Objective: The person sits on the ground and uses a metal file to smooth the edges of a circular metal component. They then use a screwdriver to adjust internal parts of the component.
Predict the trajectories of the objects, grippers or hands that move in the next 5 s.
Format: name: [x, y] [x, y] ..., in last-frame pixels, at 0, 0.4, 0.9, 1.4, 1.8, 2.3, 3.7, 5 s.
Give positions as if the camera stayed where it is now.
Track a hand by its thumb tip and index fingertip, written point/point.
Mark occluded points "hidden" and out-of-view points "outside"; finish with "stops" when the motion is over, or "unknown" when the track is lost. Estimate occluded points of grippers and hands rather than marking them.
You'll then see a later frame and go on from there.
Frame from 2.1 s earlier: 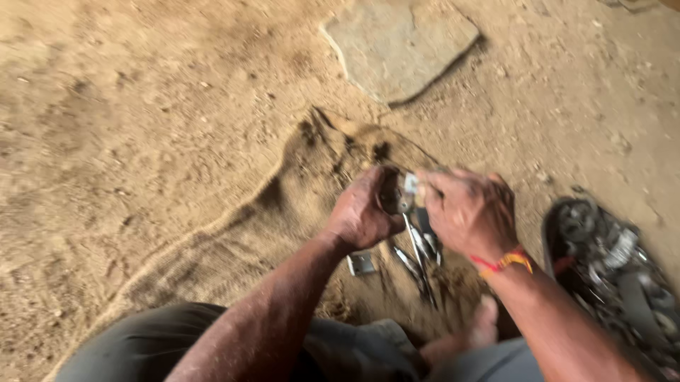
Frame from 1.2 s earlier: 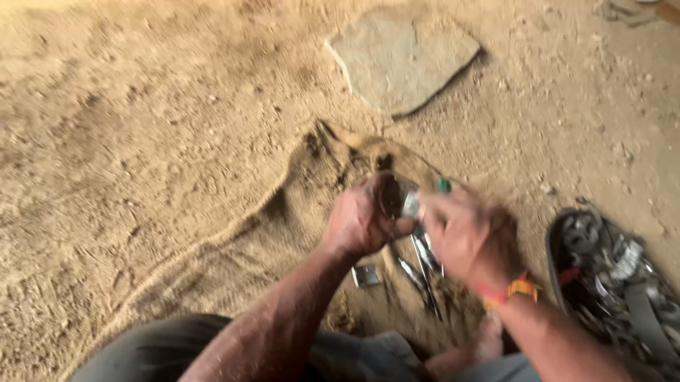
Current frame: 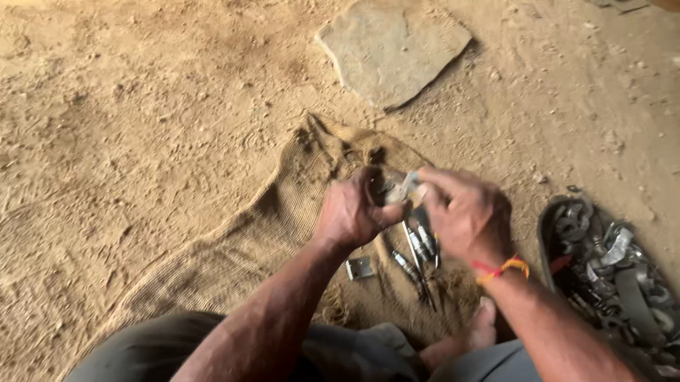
round metal disc component: [388, 188] [390, 194] [406, 205] [407, 214] [391, 199] [385, 195] [384, 194] [384, 189]
slotted flat metal strip: [415, 181] [414, 193] [434, 185] [432, 190] [423, 188] [407, 200] [400, 200] [401, 194]
left hand: [401, 211]/[375, 181] [406, 213]/[380, 180] [431, 236]/[392, 171] [426, 246]/[404, 182] [417, 219]/[382, 187] [410, 207]/[378, 179] [402, 207]/[371, 186] [401, 206]/[375, 183]
right hand: [426, 193]/[422, 179] [425, 195]/[427, 185] [420, 201]/[416, 189] [419, 207]/[412, 190] [428, 198]/[424, 174] [418, 205]/[413, 193] [419, 206]/[412, 193] [415, 199]/[405, 187]

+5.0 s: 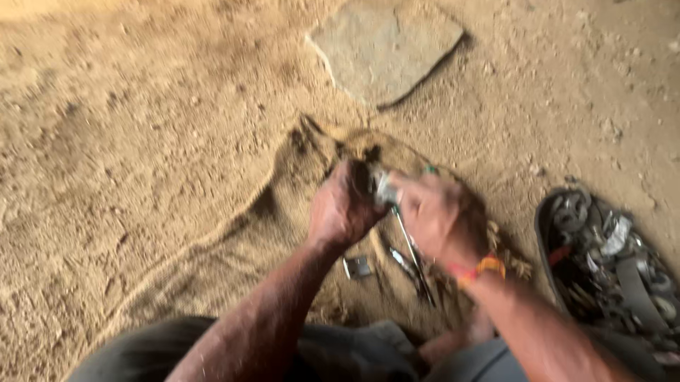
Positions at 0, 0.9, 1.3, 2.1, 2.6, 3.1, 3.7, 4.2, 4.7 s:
round metal disc component: [374, 185] [377, 194] [368, 186] [377, 191] [376, 191] [376, 193] [398, 192] [406, 206] [382, 188]
slotted flat metal strip: [390, 189] [397, 186] [384, 193] [392, 191] [393, 192] [397, 186] [418, 168] [441, 172] [422, 180]
left hand: [392, 201]/[365, 179] [389, 200]/[367, 187] [390, 202]/[363, 180] [395, 203]/[363, 180] [398, 203]/[369, 178] [402, 213]/[371, 183] [421, 228]/[383, 169] [384, 195]/[401, 193] [362, 182]/[377, 180]
right hand: [404, 193]/[394, 182] [409, 192]/[400, 179] [398, 198]/[389, 185] [412, 194]/[402, 182] [409, 198]/[400, 180] [418, 190]/[412, 180] [419, 191]/[423, 186] [424, 188]/[429, 180] [428, 192]/[426, 172]

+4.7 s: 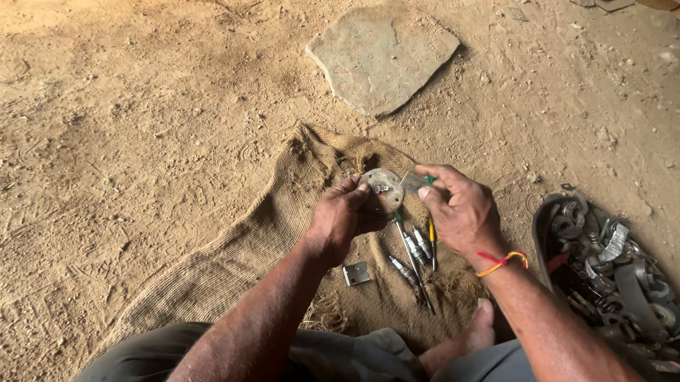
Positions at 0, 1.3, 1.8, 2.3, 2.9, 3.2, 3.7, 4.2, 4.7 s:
slotted flat metal strip: [420, 184] [411, 182] [410, 186] [418, 182] [423, 184] [431, 186] [435, 188] [430, 194] [424, 221]
left hand: [360, 186]/[375, 184] [360, 189]/[369, 187] [370, 191]/[385, 192] [369, 192]/[369, 181] [372, 193]/[378, 187] [370, 197]/[377, 190] [372, 192]/[381, 184] [361, 194]/[358, 180] [359, 188]/[362, 182]
right hand: [425, 195]/[423, 175] [418, 187]/[412, 177] [418, 197]/[412, 187] [418, 188]/[420, 172] [425, 181]/[425, 169] [432, 187]/[432, 174] [434, 189]/[434, 176] [429, 210]/[426, 201] [366, 290]/[352, 264]

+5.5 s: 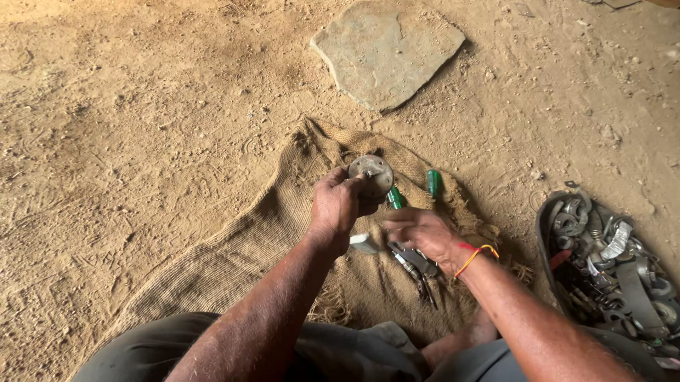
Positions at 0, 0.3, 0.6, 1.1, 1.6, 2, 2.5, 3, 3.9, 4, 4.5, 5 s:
round metal disc component: [370, 176] [371, 177] [374, 177] [377, 180] [387, 188] [388, 190] [394, 186] [395, 185] [390, 190] [391, 188] [393, 186] [373, 193]
slotted flat metal strip: [418, 260] [408, 256] [415, 230] [422, 186] [425, 164] [433, 178] [440, 173] [444, 172] [431, 181] [434, 179] [442, 174] [429, 184]
small metal angle bracket: [363, 243] [332, 273] stops
left hand: [359, 177]/[364, 172] [360, 176]/[365, 172] [362, 179]/[368, 173] [368, 187]/[374, 180] [380, 198]/[386, 185] [382, 200]/[387, 192] [383, 197]/[390, 182] [383, 192]/[393, 183] [379, 196]/[385, 186] [381, 195]/[389, 187] [380, 194]/[388, 184] [361, 200]/[371, 192]
right hand: [394, 234]/[385, 225] [404, 252]/[403, 243] [410, 221]/[412, 206] [437, 197]/[417, 157] [426, 174]/[422, 174] [422, 180]/[418, 180] [427, 175]/[426, 171] [433, 173]/[432, 169] [417, 184]/[414, 182] [423, 179]/[420, 176] [426, 176]/[423, 173] [416, 184]/[417, 182]

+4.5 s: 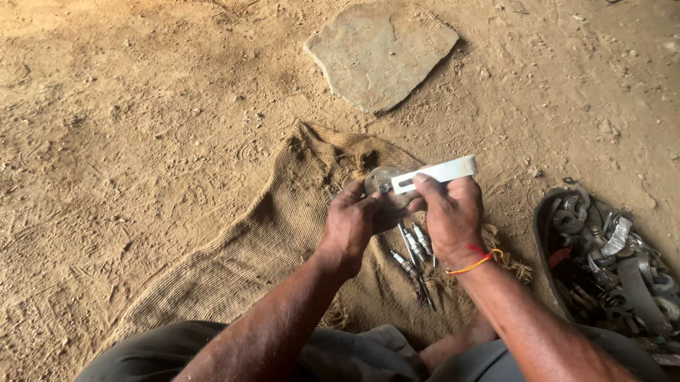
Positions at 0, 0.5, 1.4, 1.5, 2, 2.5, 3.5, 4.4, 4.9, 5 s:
round metal disc component: [386, 188] [367, 196] [372, 201] [374, 201] [376, 204] [381, 214] [380, 198] [383, 199] stops
slotted flat metal strip: [433, 175] [422, 184] [413, 187] [410, 187] [404, 191] [399, 195] [413, 185] [409, 188] [414, 182] [414, 183]
left hand: [373, 196]/[381, 186] [355, 203]/[365, 194] [368, 212]/[365, 188] [370, 215]/[367, 188] [365, 216]/[368, 190] [367, 222]/[373, 197] [378, 205]/[363, 179] [401, 227]/[373, 178] [402, 229]/[382, 181] [402, 230]/[375, 176]
right hand: [417, 178]/[415, 174] [409, 186]/[410, 183] [401, 187]/[403, 186] [399, 189]/[397, 185] [392, 195]/[389, 188] [387, 205]/[382, 202] [405, 190]/[403, 189] [395, 196]/[390, 189] [405, 186]/[401, 181] [404, 189]/[399, 184]

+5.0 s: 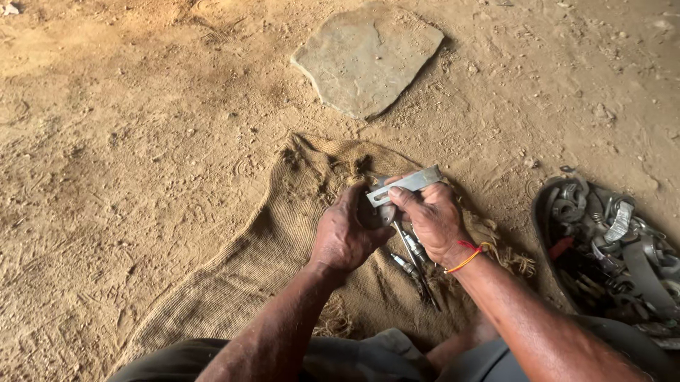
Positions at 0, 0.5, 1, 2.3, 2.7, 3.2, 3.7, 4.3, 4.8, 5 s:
slotted flat metal strip: [404, 187] [411, 184] [412, 181] [403, 194] [417, 177] [411, 182] [404, 188] [412, 180] stops
right hand: [394, 193]/[390, 188] [400, 187]/[395, 181] [402, 184]/[395, 179] [390, 197]/[387, 190] [408, 179]/[400, 173] [402, 188]/[397, 184] [391, 191]/[389, 184] [396, 187]/[395, 177] stops

